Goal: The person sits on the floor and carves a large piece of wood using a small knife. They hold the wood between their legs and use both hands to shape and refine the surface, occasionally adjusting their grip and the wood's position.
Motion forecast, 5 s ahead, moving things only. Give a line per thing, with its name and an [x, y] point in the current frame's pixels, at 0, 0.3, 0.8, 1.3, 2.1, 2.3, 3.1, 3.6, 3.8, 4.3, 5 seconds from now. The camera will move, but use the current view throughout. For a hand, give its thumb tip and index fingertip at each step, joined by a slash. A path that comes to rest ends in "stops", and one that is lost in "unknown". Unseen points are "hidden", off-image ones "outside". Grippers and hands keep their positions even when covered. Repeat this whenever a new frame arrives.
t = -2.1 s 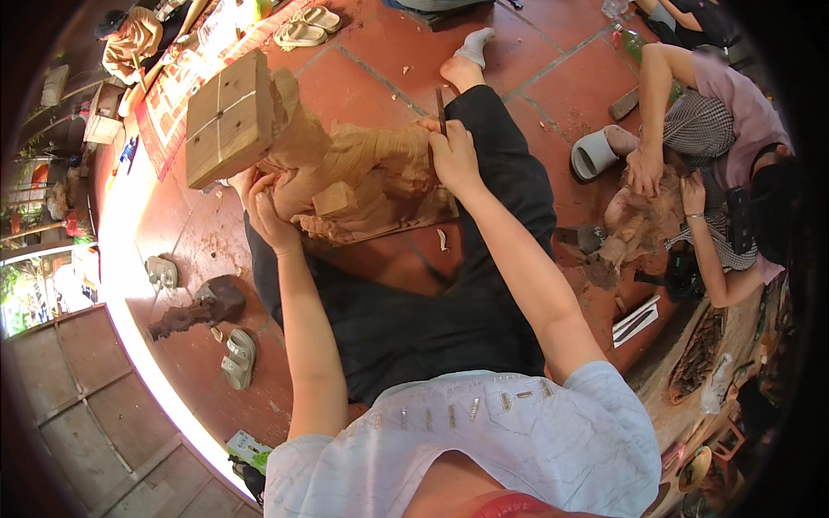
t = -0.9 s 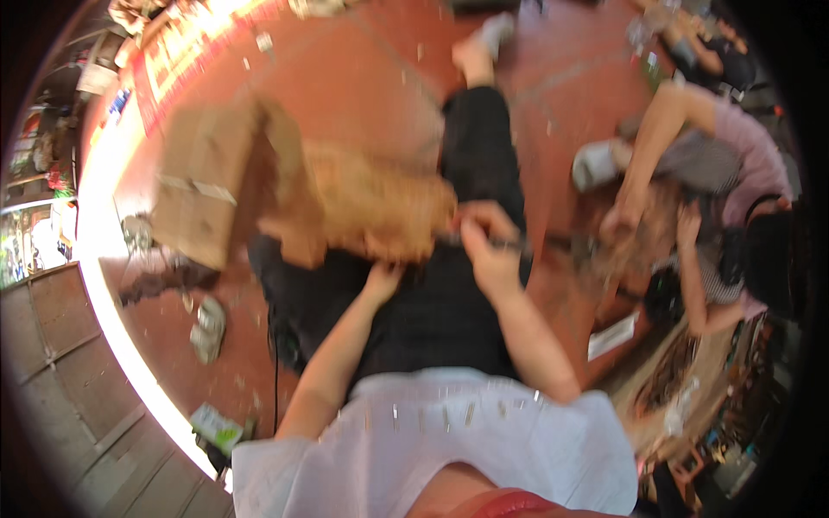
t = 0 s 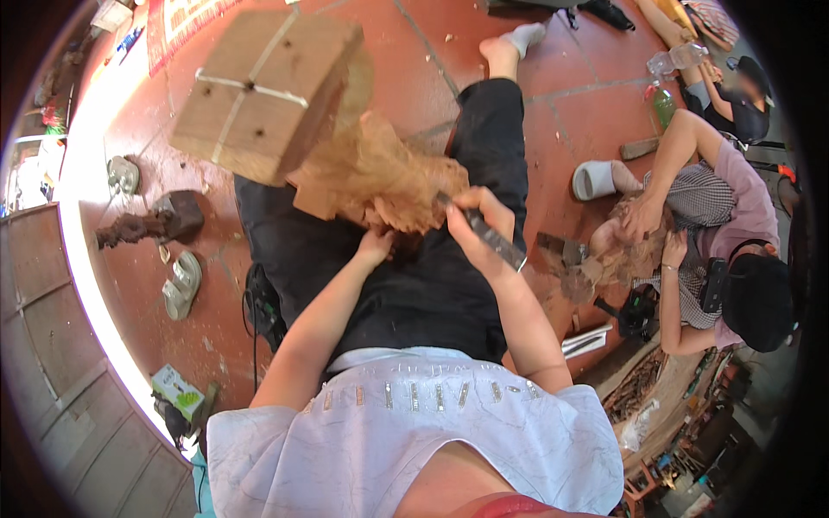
large carved wooden statue: [330, 145] [318, 144] [308, 145] [305, 143] [299, 149] [297, 147] [291, 147] [289, 148] [291, 145] [337, 158] [338, 159]
flat metal carving knife: [482, 231] [482, 233] [476, 224] [491, 234] [497, 225] [494, 214] [498, 187] [492, 200] [505, 187] [492, 197] [501, 186]
right hand: [448, 210]/[456, 208] [451, 211]/[458, 210] [445, 206]/[452, 203] [457, 212]/[462, 206] [465, 209]/[469, 203] [460, 205]/[461, 202] [460, 187]/[457, 186] [461, 193]/[458, 189] [463, 197]/[459, 191] [458, 197]/[455, 193] [465, 183]/[456, 184]

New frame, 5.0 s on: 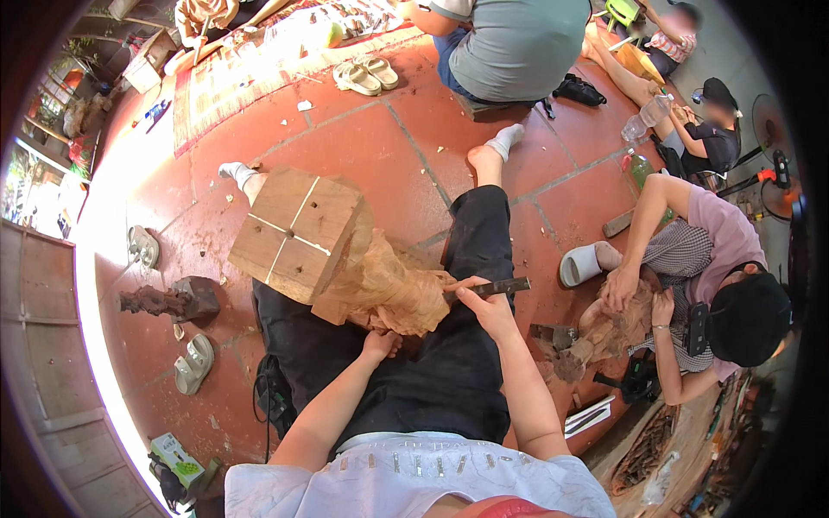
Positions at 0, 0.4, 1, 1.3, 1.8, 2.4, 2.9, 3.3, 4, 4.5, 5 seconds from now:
large carved wooden statue: [347, 265] [339, 264] [317, 253] [310, 251] [303, 250] stops
flat metal carving knife: [488, 289] [480, 291] [488, 283] [487, 283] [483, 290] [480, 291] [486, 279] [478, 289] [477, 274] [484, 278] [488, 282]

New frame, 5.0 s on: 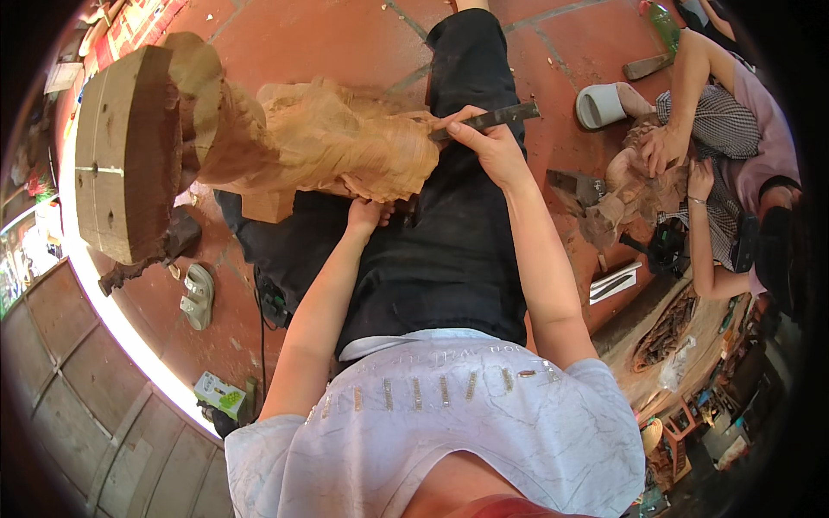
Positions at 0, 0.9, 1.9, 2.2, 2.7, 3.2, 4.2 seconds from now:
flat metal carving knife: [484, 122] [474, 131] [477, 110] [474, 106] [471, 120] [507, 134] [430, 225]
left hand: [382, 192]/[390, 202] [380, 190]/[388, 201] [382, 192]/[390, 201] [381, 192]/[389, 200] [382, 193]/[389, 201] [381, 192]/[389, 201] [470, 261]/[440, 253]
right hand: [447, 131]/[439, 132] [440, 140]/[435, 135] [440, 122]/[430, 122] [440, 119]/[429, 120] [440, 128]/[430, 125] [474, 134]/[467, 137] [432, 194]/[436, 176]

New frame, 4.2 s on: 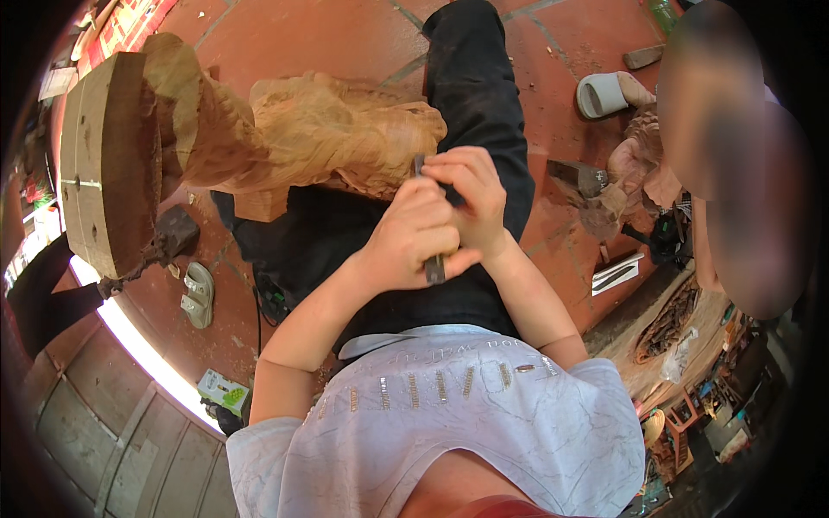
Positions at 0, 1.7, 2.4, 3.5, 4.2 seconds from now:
flat metal carving knife: [427, 220] [415, 213] [409, 207] [398, 207] [411, 225]
left hand: [469, 257]/[438, 249] [449, 232]/[421, 242] [449, 223]/[419, 231] [440, 217]/[418, 230] [450, 237]/[426, 247]
right hand: [429, 188]/[433, 170] [421, 192]/[428, 175] [417, 184]/[424, 171] [409, 186]/[413, 174] [413, 197]/[419, 178]

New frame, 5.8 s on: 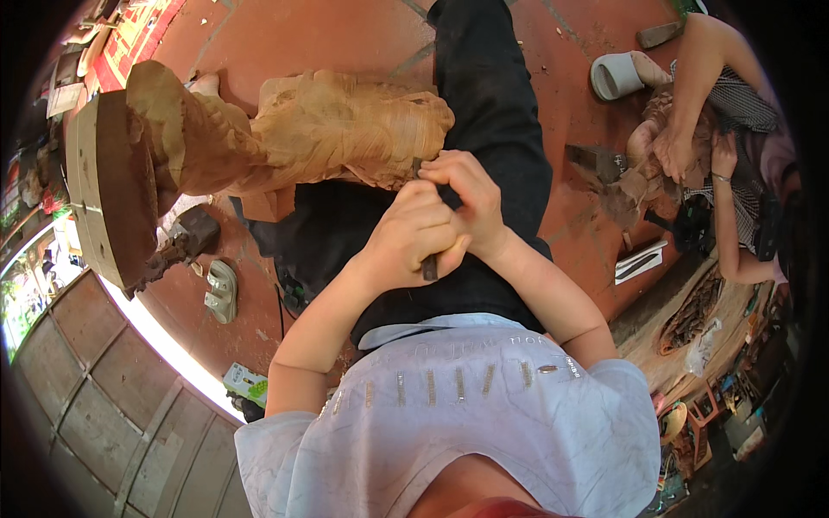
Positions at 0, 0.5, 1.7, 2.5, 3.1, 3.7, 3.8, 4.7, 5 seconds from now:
flat metal carving knife: [424, 220] [419, 199] [403, 211] [405, 188] [422, 200] [412, 221] [427, 210] [406, 218] [410, 208]
left hand: [463, 234]/[442, 241] [458, 221]/[433, 229] [437, 208]/[418, 215] [445, 198]/[425, 205] [459, 218]/[438, 225] [452, 239]/[434, 243] [462, 229]/[444, 233] [447, 230]/[431, 235] [449, 222]/[428, 228]
right hand: [427, 188]/[432, 170] [430, 178]/[432, 163] [419, 200]/[419, 171] [427, 192]/[430, 157] [434, 205]/[438, 164] [432, 221]/[431, 185] [439, 211]/[439, 173] [428, 223]/[430, 182] [428, 223]/[432, 177]

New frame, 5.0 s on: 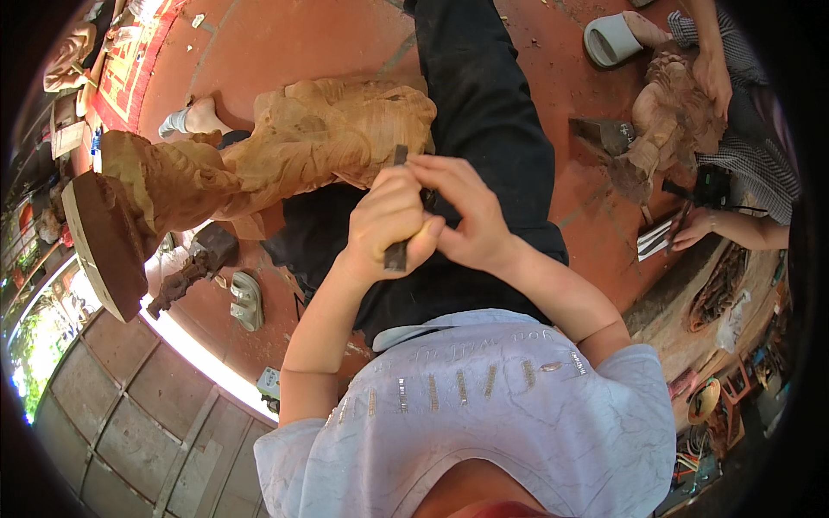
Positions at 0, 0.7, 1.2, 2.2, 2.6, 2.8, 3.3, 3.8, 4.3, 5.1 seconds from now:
flat metal carving knife: [398, 210] [384, 219] [383, 213] [387, 221] [391, 225] [398, 215] [401, 220] [411, 198] [379, 226] [402, 226]
left hand: [439, 220]/[417, 229] [426, 224]/[406, 234] [422, 216]/[406, 229] [425, 219]/[405, 236] [433, 222]/[412, 237] [438, 221]/[414, 238] [444, 224]/[420, 238] [452, 211]/[428, 222] [417, 226]/[401, 238] [444, 230]/[418, 245]
right hand: [420, 222]/[417, 176] [413, 231]/[407, 183] [414, 219]/[407, 176] [418, 212]/[410, 176] [418, 228]/[411, 187] [419, 223]/[415, 185] [424, 215]/[415, 180] [430, 195]/[421, 163] [415, 221]/[405, 189] [427, 223]/[417, 189]

